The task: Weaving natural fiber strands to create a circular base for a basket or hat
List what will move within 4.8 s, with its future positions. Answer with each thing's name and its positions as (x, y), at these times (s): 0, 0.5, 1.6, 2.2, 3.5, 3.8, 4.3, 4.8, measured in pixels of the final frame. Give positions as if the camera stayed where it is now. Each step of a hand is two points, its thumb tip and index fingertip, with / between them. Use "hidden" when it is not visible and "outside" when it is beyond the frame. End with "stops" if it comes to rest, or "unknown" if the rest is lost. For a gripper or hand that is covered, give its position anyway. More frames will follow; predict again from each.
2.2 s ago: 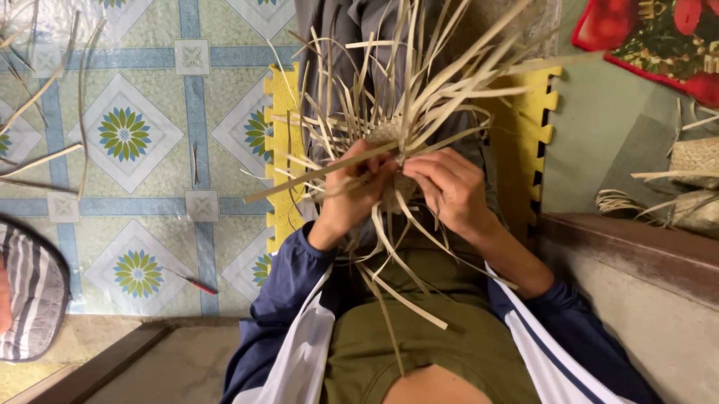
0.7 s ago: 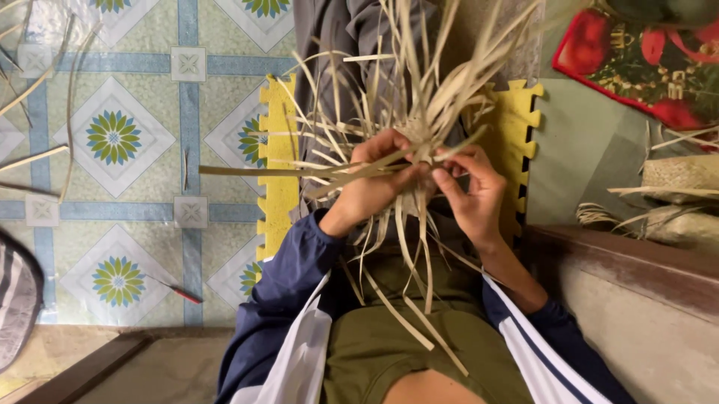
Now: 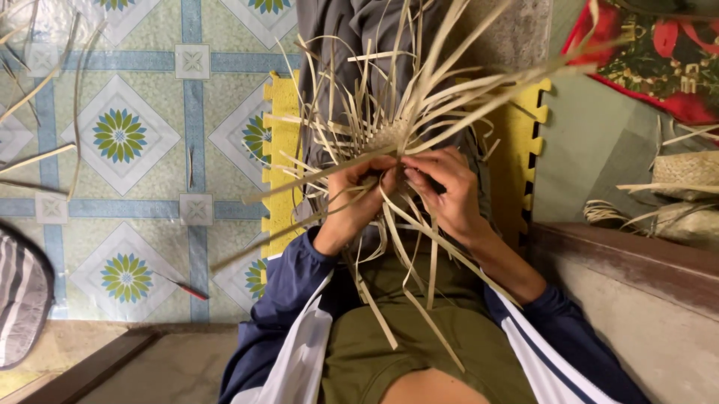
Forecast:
partly woven fiber basket: (388, 151) (388, 151) (381, 155) (408, 145) (397, 181) (398, 187) (391, 166) (392, 167)
left hand: (401, 171)/(401, 163) (394, 172)/(381, 176) (400, 178)/(384, 175) (417, 149)/(406, 113) (401, 185)/(396, 165) (402, 194)/(403, 172) (396, 167)/(389, 154) (391, 174)/(385, 154)
right hand: (409, 170)/(404, 160) (399, 161)/(397, 161) (391, 170)/(394, 163) (447, 114)/(394, 131) (404, 192)/(413, 176) (399, 171)/(408, 168) (398, 170)/(396, 163) (408, 159)/(409, 153)

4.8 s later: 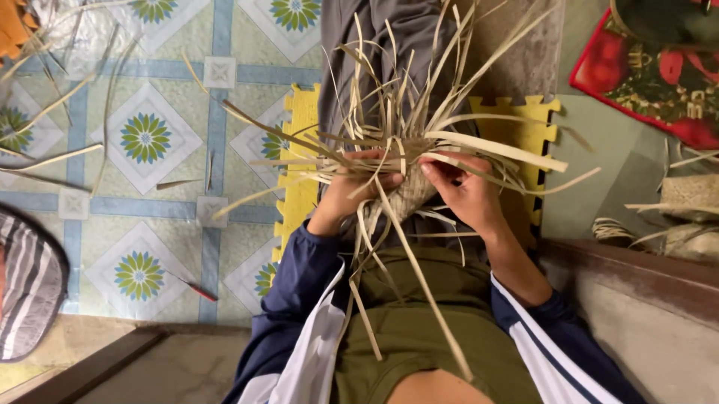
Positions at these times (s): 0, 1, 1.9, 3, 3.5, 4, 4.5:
partly woven fiber basket: (404, 174) (408, 170) (387, 181) (414, 8) (416, 173) (425, 175) (415, 174)
left hand: (402, 180)/(397, 162) (408, 190)/(406, 168) (376, 193)/(366, 177) outside (413, 183)/(408, 172) (434, 182)/(429, 161) (404, 189)/(415, 153)
right hand: (420, 166)/(421, 160) (422, 176)/(427, 178) (400, 202)/(404, 190) (411, 160)/(402, 155) (432, 184)/(433, 169) (431, 180)/(436, 169) (416, 174)/(430, 174)

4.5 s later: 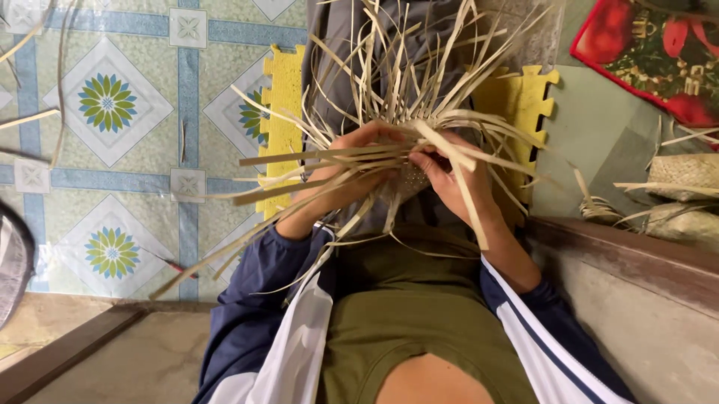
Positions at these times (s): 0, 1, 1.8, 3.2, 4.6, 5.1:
left hand: (395, 171)/(408, 133) (413, 157)/(411, 145) (414, 163)/(414, 155) (422, 166)/(418, 146) (420, 174)/(414, 166) (419, 170)/(416, 168)
right hand: (408, 155)/(423, 154) (426, 154)/(427, 147) (422, 156)/(415, 152) (428, 162)/(422, 155) (423, 159)/(441, 139) (419, 160)/(448, 127)

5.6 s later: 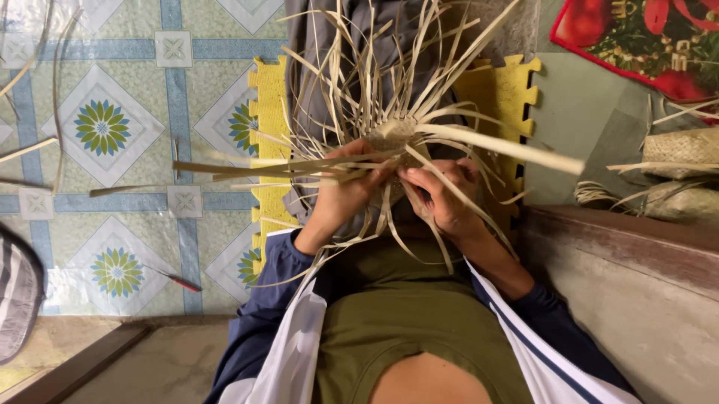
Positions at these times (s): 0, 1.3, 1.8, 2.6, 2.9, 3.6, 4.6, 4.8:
left hand: (404, 165)/(395, 161) (395, 151)/(393, 143) (397, 173)/(399, 159) (401, 151)/(397, 137) (399, 153)/(398, 143) (399, 153)/(403, 144) (407, 157)/(408, 155) (408, 154)/(407, 152)
right hand: (402, 176)/(406, 169) (403, 162)/(417, 135) (378, 209)/(367, 196) (404, 206)/(380, 179) (411, 154)/(416, 142) (402, 169)/(401, 154) (417, 158)/(417, 153) (410, 161)/(405, 160)

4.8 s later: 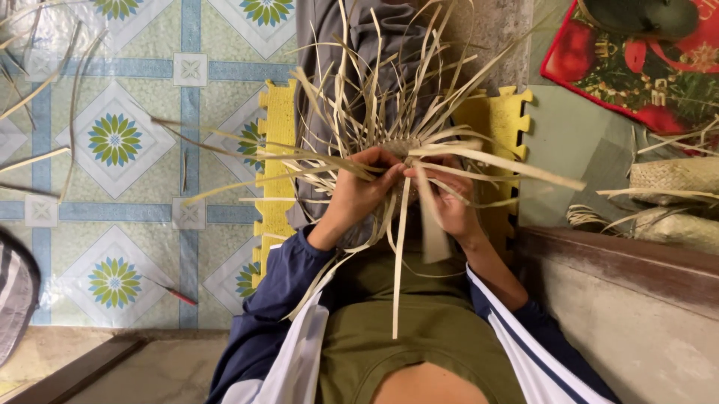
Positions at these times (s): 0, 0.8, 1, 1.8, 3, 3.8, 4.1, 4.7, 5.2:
left hand: (408, 169)/(407, 168) (398, 171)/(390, 169) (395, 167)/(380, 165) (409, 174)/(402, 150) (418, 181)/(401, 167) (404, 178)/(402, 170) (403, 169)/(391, 169) (396, 168)/(380, 156) (405, 175)/(387, 147)
right hand: (409, 176)/(405, 175) (408, 163)/(410, 155) (406, 184)/(400, 178) (414, 171)/(424, 161) (422, 167)/(423, 171) (413, 178)/(418, 169) (404, 171)/(406, 168) (406, 181)/(398, 167) (413, 180)/(398, 166)

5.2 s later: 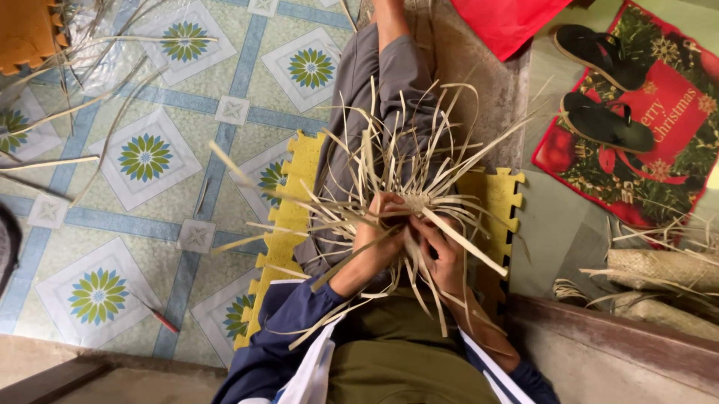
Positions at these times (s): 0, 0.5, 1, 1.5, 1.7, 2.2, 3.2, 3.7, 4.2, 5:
partly woven fiber basket: (409, 215) (423, 186) (409, 217) (408, 218) (409, 221) (407, 221) (405, 223) (411, 222) (408, 221) (402, 217)
left hand: (417, 228)/(405, 201) (436, 173)/(417, 146) (412, 214)/(395, 195) (416, 219)/(399, 204) (416, 221)/(398, 204) (418, 223)/(398, 202) (140, 212)/(75, 261) (408, 226)/(403, 223) (399, 232)/(391, 231) (401, 230)/(390, 236)
right hand: (422, 234)/(412, 219) (459, 207)/(452, 197) (420, 214)/(423, 207) (413, 230)/(414, 227) (415, 234)/(414, 227) (419, 235)/(415, 227) (412, 234)/(415, 227) (419, 230)/(422, 228) (414, 228)/(418, 226) (407, 225)/(413, 225)

